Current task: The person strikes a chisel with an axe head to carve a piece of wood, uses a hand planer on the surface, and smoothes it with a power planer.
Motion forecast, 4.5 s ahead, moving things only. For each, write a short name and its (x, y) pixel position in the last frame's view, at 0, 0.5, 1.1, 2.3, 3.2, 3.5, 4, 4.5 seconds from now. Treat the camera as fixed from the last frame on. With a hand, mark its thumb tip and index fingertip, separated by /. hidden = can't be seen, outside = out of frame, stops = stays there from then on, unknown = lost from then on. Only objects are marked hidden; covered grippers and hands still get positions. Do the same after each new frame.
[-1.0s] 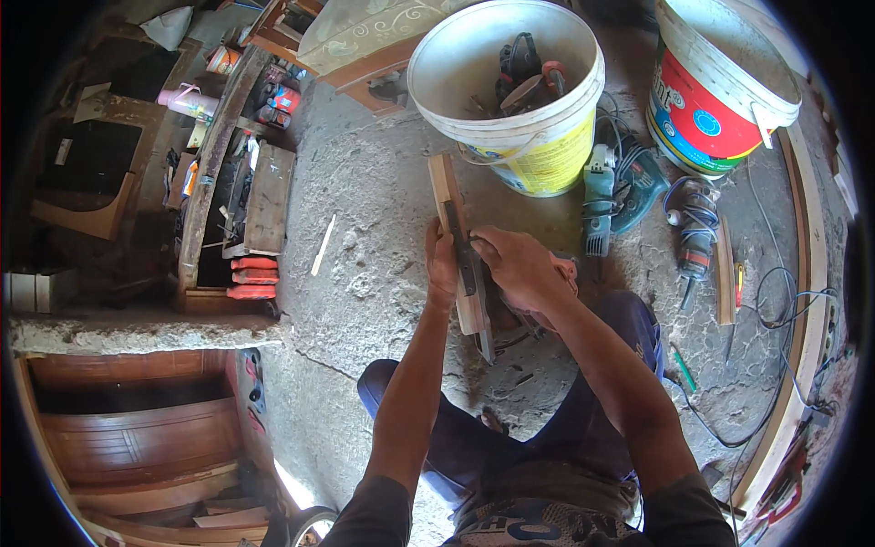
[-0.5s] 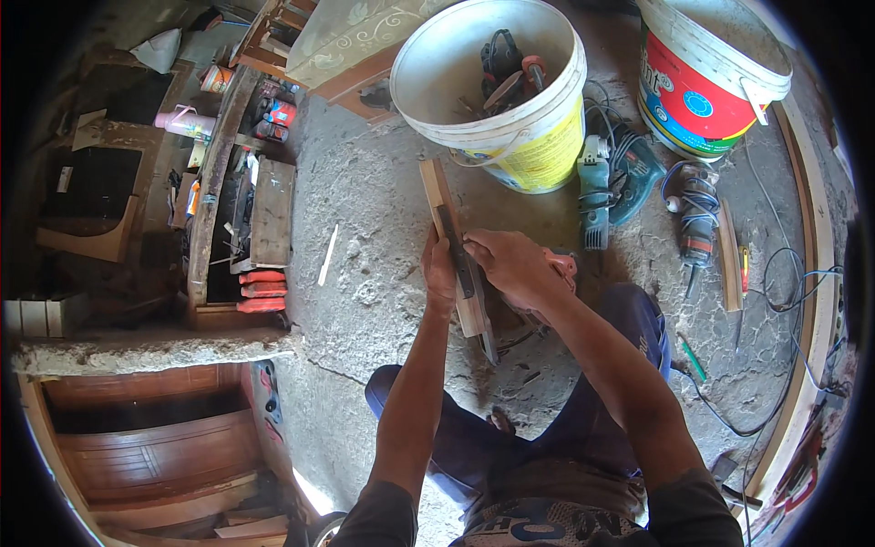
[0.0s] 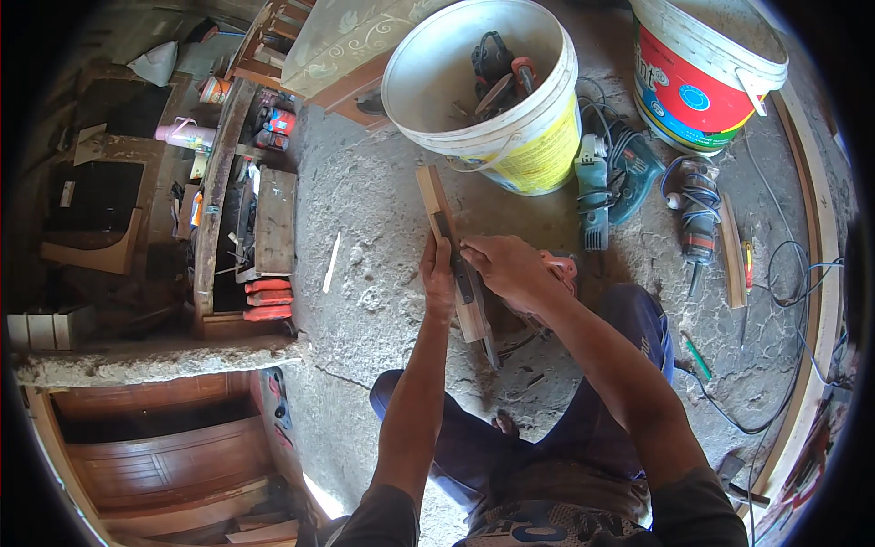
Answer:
wooden strip with dark metal guide: (451, 253) (456, 271) (454, 269) (453, 251) (452, 254) (451, 255) (445, 267) (439, 271)
left hand: (443, 240)/(449, 225) (448, 260)/(451, 243) (469, 264)/(460, 244) (431, 238)/(446, 223) (440, 240)/(445, 225) (452, 242)/(449, 228) (445, 256)/(443, 238) (433, 260)/(435, 245)
right hand: (468, 252)/(472, 253) (467, 253)/(468, 251) (470, 253)/(471, 248) (471, 254)/(471, 249) (468, 251)/(474, 254) (469, 258)/(472, 254) (505, 277)/(512, 280) (497, 290)/(503, 292)

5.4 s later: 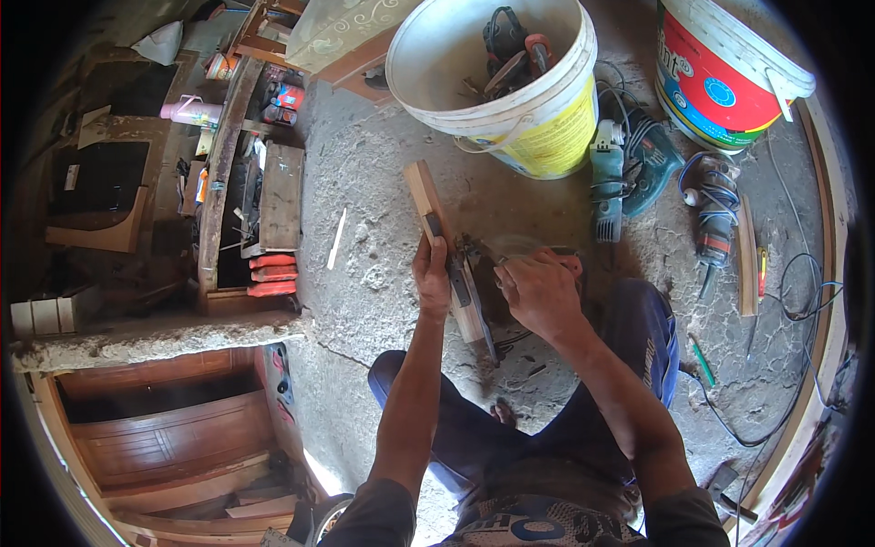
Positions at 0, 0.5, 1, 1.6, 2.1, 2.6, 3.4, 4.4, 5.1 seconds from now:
right hand: (507, 276)/(511, 276) (505, 279)/(509, 278) (506, 279)/(513, 280) (506, 278)/(511, 280) (505, 282)/(507, 282) (502, 280)/(509, 281) (471, 258)/(476, 254) stops

